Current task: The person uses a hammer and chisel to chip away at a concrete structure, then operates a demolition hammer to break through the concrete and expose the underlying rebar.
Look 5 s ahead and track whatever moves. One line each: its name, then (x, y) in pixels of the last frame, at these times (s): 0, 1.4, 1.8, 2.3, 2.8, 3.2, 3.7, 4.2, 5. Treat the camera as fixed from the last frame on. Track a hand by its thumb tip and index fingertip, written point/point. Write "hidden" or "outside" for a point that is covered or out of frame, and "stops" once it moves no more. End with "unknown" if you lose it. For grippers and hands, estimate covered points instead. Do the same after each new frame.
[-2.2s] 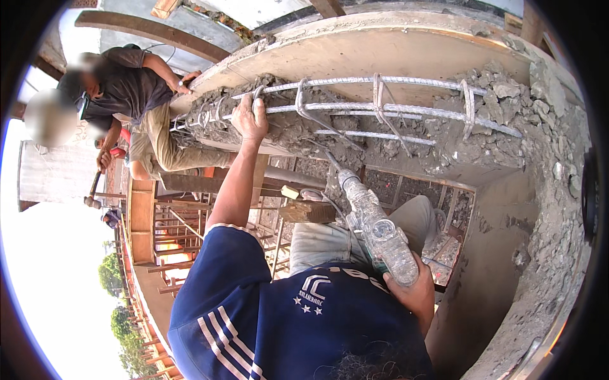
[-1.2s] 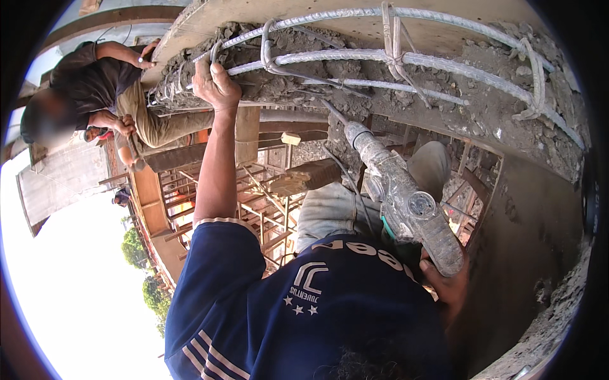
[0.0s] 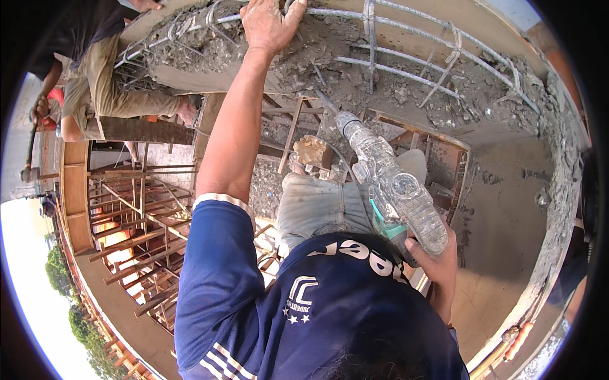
grey and teal demolition hammer: (392, 179) (396, 195) (406, 185) (401, 205) (396, 206) (380, 191) (372, 192) (354, 193) (360, 191)
left hand: outside (380, 237)/(412, 204) (365, 128)/(384, 127) (379, 161)/(409, 160) (372, 160)/(405, 158) (350, 143)/(392, 150) (345, 181)/(355, 193) (308, 125)/(332, 136) (306, 130)/(331, 142)
right hand: (408, 243)/(414, 217) (391, 275)/(403, 262) (400, 270)/(410, 252) (393, 294)/(405, 280) (391, 282)/(406, 269) (376, 264)/(392, 252) (368, 269)/(381, 249) (347, 260)/(360, 249) (340, 259)/(366, 246)

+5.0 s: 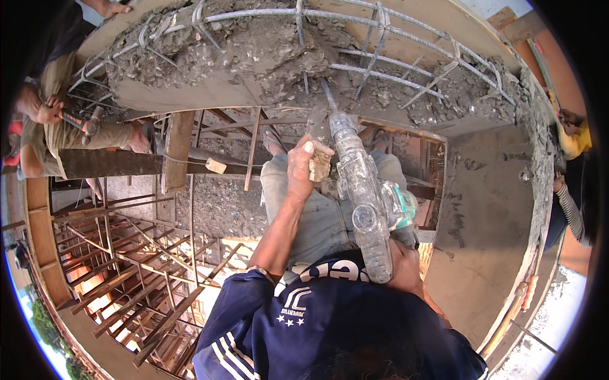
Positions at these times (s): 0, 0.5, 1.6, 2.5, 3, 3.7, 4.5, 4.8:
grey and teal demolition hammer: (366, 199) (375, 193) (391, 182) (388, 181) (370, 182) (363, 191) (390, 183) (348, 202)
left hand: (308, 144)/(331, 154) (313, 146)/(333, 155) (294, 143)/(313, 143) (365, 171)/(395, 159) (342, 163)/(383, 162) (342, 164)/(381, 168) (371, 165)/(393, 163) (325, 184)/(370, 178)
right hand: (361, 270)/(383, 251) (377, 270)/(393, 238) (407, 257)/(409, 230) (407, 256)/(403, 227) (376, 264)/(378, 225) (365, 257)/(366, 228) (408, 253)/(408, 226) (340, 286)/(349, 249)

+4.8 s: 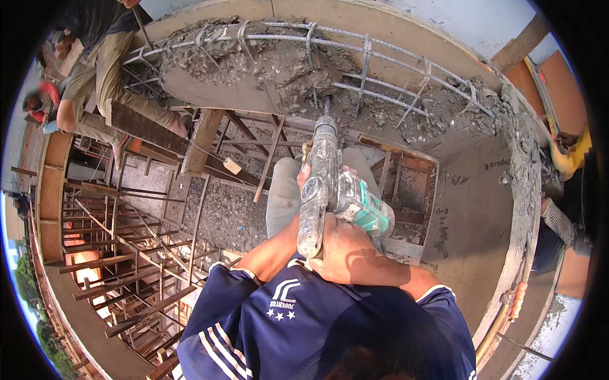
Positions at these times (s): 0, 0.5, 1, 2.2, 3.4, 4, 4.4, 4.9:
grey and teal demolition hammer: (326, 185) (396, 213) (385, 217) (385, 207) (355, 187) (378, 201) (372, 165) (399, 215)
left hand: (310, 168)/(349, 171) (391, 198)/(405, 205) (375, 201)/(390, 200) (378, 195)/(395, 198) (335, 162)/(371, 168) (367, 181)/(388, 184) (359, 148)/(380, 156) (392, 208)/(398, 198)
right hand: (313, 259)/(325, 228) (399, 278)/(402, 257) (384, 286)/(387, 258) (384, 271)/(392, 258) (345, 234)/(354, 222) (375, 265)/(379, 246) (372, 227)/(374, 205) (403, 286)/(406, 266)

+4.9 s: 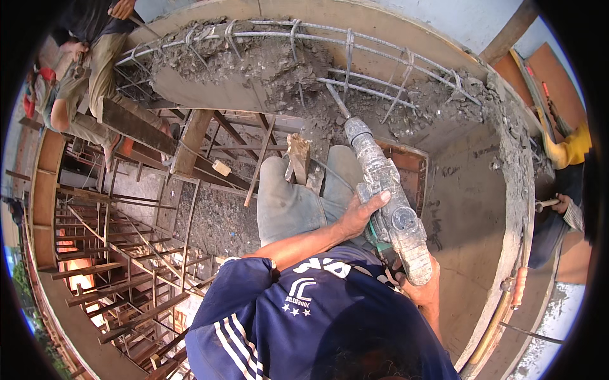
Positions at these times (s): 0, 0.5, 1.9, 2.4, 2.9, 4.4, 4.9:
grey and teal demolition hammer: (391, 201) (386, 203) (346, 167) (342, 140) (378, 179) (357, 188) (346, 185)
left hand: (384, 194)/(390, 185) (380, 199)/(384, 185) (322, 155)/(360, 149) (324, 124)/(349, 124) (368, 165)/(382, 159) (339, 171)/(370, 171) (326, 173)/(362, 169)
right hand: (399, 276)/(400, 254) (396, 276)/(398, 265) (352, 243)/(355, 216) (346, 202)/(347, 180) (379, 252)/(381, 235) (356, 259)/(365, 238) (343, 260)/(351, 233)

